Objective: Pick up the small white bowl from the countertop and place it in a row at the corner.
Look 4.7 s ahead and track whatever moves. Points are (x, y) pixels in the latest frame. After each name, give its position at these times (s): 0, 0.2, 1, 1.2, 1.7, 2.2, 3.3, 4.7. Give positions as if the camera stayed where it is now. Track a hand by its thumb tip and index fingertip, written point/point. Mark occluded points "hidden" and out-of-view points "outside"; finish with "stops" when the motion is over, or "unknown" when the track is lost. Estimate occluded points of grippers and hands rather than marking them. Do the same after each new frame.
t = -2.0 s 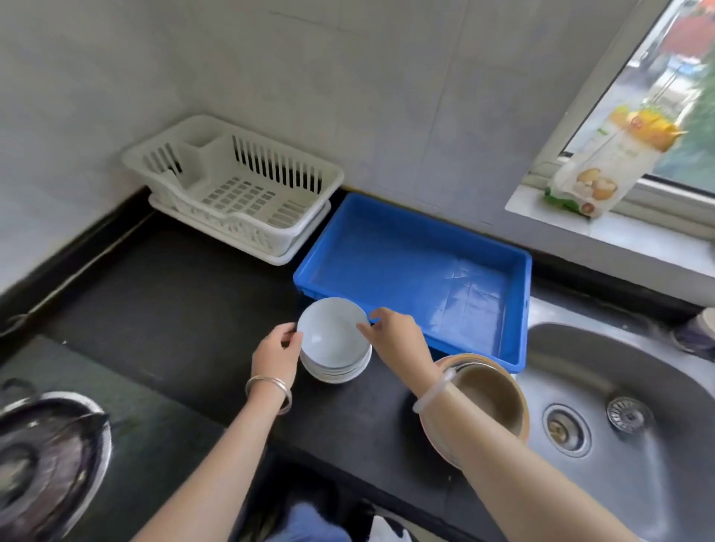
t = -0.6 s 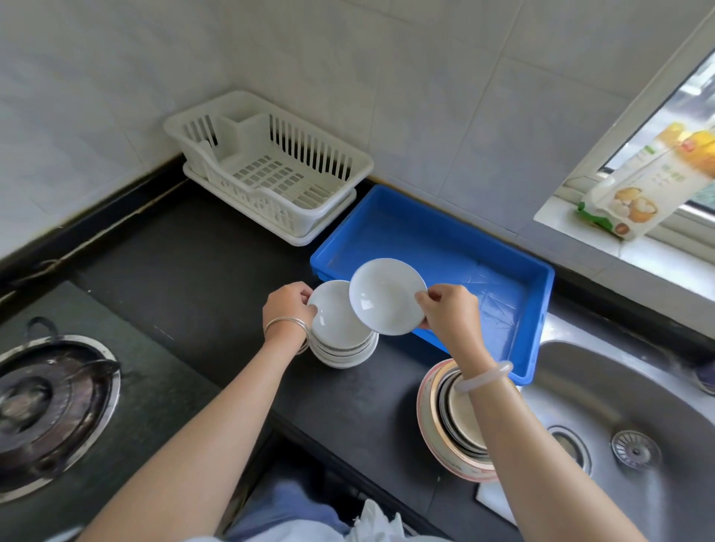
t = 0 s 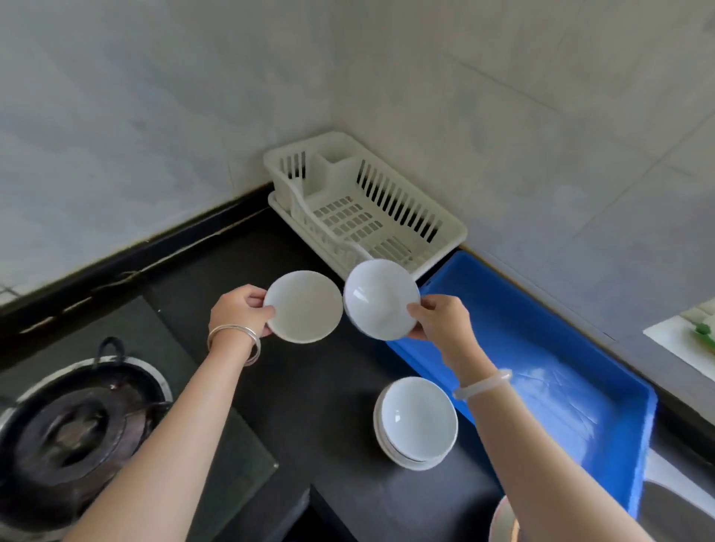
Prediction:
small white bowl: (381, 300) (330, 274) (268, 241) (267, 241) (266, 238) (253, 222) stops
small white bowl: (303, 306) (254, 290) (212, 259) (211, 259) (209, 256) (201, 244) stops
small white bowl: (419, 419) (419, 419) (419, 419) (419, 419) (419, 419) (419, 419) (419, 419) (457, 413)
left hand: (272, 310)/(272, 295) (225, 297)/(221, 284) (190, 272)/(182, 264) (190, 273)/(182, 265) (202, 276)/(191, 267) (196, 262)/(183, 257) (284, 314)/(285, 305) (384, 401)/(386, 388)
right hand: (414, 307)/(407, 314) (355, 287)/(351, 285) (284, 255)/(285, 252) (283, 253)/(284, 251) (280, 251)/(289, 242) (267, 236)/(276, 227) (332, 276)/(323, 276) (496, 409)/(497, 409)

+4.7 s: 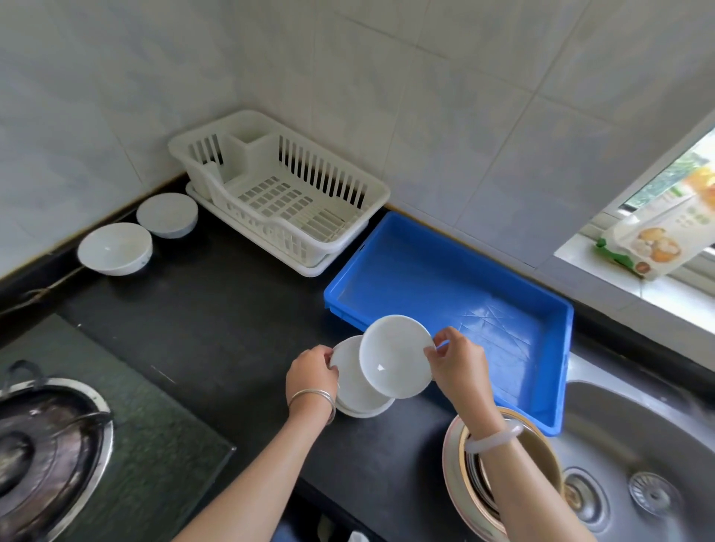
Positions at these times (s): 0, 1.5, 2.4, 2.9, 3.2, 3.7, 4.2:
small white bowl: (397, 356) (228, 255) (221, 252) (209, 240) stops
small white bowl: (356, 375) (160, 279) stops
left hand: (330, 363)/(331, 351) (134, 298)/(127, 287) (148, 303)/(139, 299) (152, 301)/(141, 300) (152, 301)/(143, 301) (176, 316)/(166, 312) (312, 362)/(310, 346)
right hand: (432, 346)/(432, 346) (257, 260)/(256, 254) (244, 259)/(248, 253) (230, 247)/(236, 243) (229, 244)/(236, 240) (259, 254)/(257, 255) (379, 346)/(382, 336)

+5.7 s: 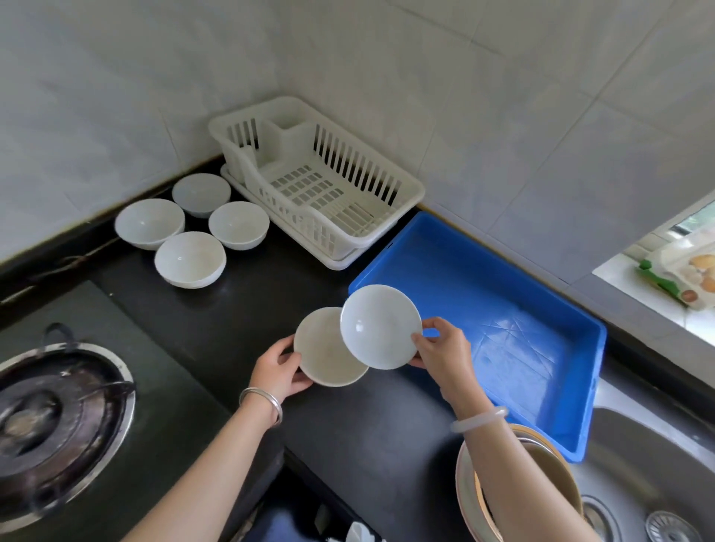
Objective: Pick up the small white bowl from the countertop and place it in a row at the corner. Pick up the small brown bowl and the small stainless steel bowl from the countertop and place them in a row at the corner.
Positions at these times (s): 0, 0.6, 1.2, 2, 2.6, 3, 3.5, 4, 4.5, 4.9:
small white bowl: (381, 326) (299, 273) (287, 268) (279, 260) stops
wider white bowl: (330, 348) (231, 309) (226, 304) stops
small brown bowl: (544, 483) (544, 483) (544, 483) (544, 483) (544, 483) (544, 483) (544, 495) (547, 497) (562, 501) (583, 499)
small brown bowl: hidden hidden hidden hidden hidden hidden hidden hidden (517, 501) (516, 486)
left hand: (300, 353)/(301, 335) (202, 329)/(196, 312) (200, 326)/(193, 313) (200, 326)/(199, 323) (325, 363)/(326, 351) (495, 443)/(493, 425) (510, 460)/(511, 442) (506, 458)/(504, 450) (512, 451)/(511, 450) (504, 454)/(510, 455)
right hand: (418, 334)/(415, 327) (325, 282)/(327, 274) (309, 277)/(313, 272) (300, 269)/(304, 269) (389, 322)/(379, 325) (556, 460)/(558, 451) (580, 499)/(583, 499) (581, 492)/(584, 492) (597, 491)/(601, 496) (612, 499)/(610, 493)

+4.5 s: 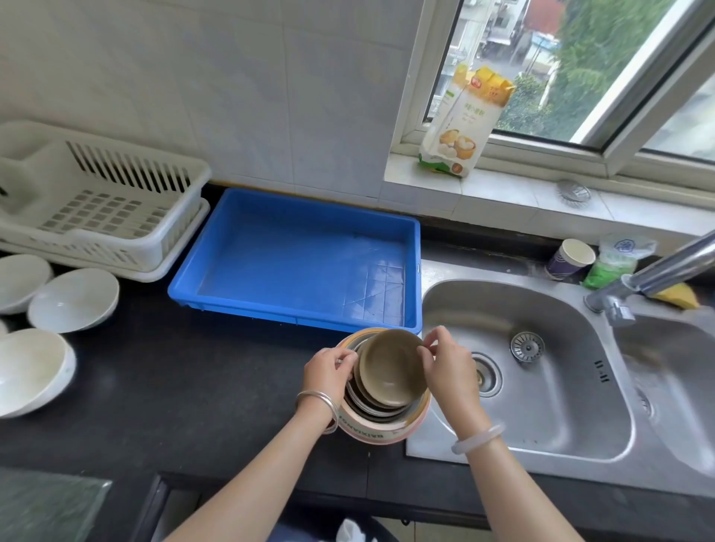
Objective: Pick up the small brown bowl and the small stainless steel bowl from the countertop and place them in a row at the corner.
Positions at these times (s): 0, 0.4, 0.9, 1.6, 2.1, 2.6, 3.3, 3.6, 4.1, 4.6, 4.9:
small brown bowl: (394, 368) (401, 357) (324, 317) (145, 320) (139, 327) (132, 327) stops
small brown bowl: (378, 389) (372, 378) (282, 338) (116, 392) (111, 396) (112, 396) (94, 398) stops
small stainless steel bowl: hidden hidden (377, 376) (377, 376) (377, 376) (377, 376) (377, 376) (377, 376) (384, 375) (404, 366) (410, 368)
left hand: (352, 352)/(355, 352) (348, 358)/(352, 357) (244, 350)/(246, 343) (78, 422)/(71, 422) (68, 428)/(63, 425) (62, 427)/(58, 421) (154, 379)/(159, 365) (306, 362)/(308, 350) (350, 361)/(354, 344) (353, 358)/(352, 344) (354, 356)/(358, 356)
right hand: (423, 346)/(427, 347) (429, 345)/(426, 341) (358, 308)/(355, 306) (186, 314)/(181, 309) (174, 323)/(177, 317) (168, 321)/(172, 316) (259, 318)/(250, 322) (386, 338)/(385, 336) (416, 362)/(421, 366) (436, 363)/(440, 365) (441, 367)/(439, 364)

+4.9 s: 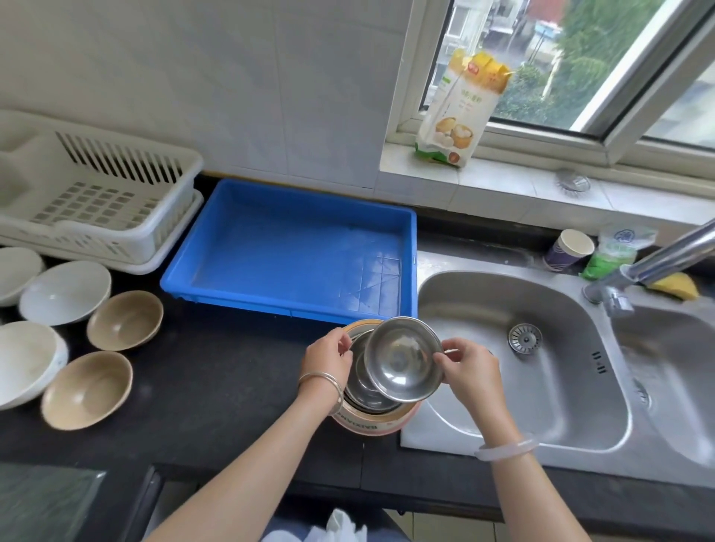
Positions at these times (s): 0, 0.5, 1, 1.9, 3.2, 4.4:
small stainless steel bowl: (403, 359) (384, 337) (276, 324) (191, 338) stops
small stainless steel bowl: (368, 378) (346, 348) (232, 372) (170, 410) (158, 413) (158, 413)
small stainless steel bowl: hidden (367, 373) (367, 373) (367, 373) (367, 373) (392, 362)
left hand: (348, 348)/(352, 347) (317, 337)/(319, 335) (187, 386)/(185, 384) (123, 441)/(117, 435) (282, 358)/(282, 345) (341, 362)/(341, 342)
right hand: (435, 358)/(433, 355) (418, 336)/(413, 331) (315, 319)/(308, 318) (224, 331)/(225, 326) (385, 348)/(392, 331) (427, 351)/(428, 358)

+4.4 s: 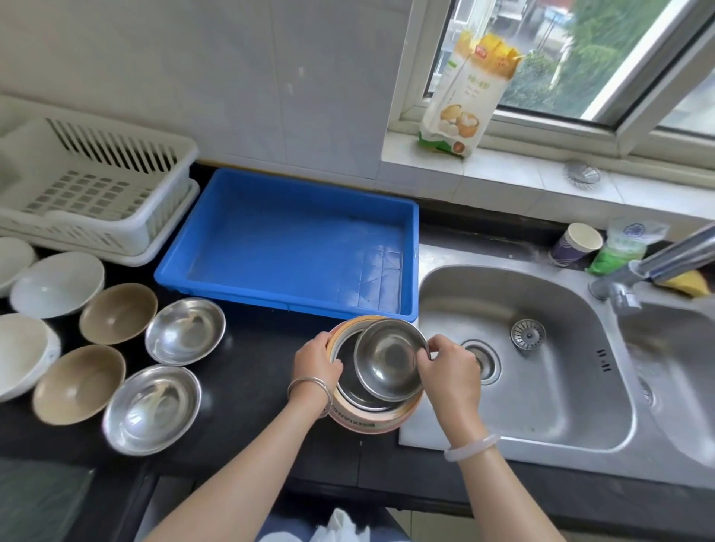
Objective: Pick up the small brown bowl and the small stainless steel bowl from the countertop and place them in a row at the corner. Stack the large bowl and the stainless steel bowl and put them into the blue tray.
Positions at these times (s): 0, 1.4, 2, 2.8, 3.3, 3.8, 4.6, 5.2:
small stainless steel bowl: (391, 360) (403, 330) (279, 316) (258, 341) stops
wider stainless steel bowl: (363, 380) (339, 348) (247, 398) (246, 420) (250, 418) (248, 415) (233, 419) (233, 419)
left hand: (339, 358)/(339, 338) (300, 329)/(304, 327) (191, 396)/(195, 389) (193, 428)/(198, 428) (211, 446)/(211, 444) (205, 440)/(209, 437) (270, 366)/(267, 355) (319, 361)/(321, 361)
right hand: (427, 349)/(428, 355) (433, 328)/(430, 324) (319, 310)/(310, 306) (302, 329)/(294, 334) (295, 335)/(290, 336) (293, 334)/(288, 332) (389, 334)/(388, 316) (415, 369)/(405, 377)

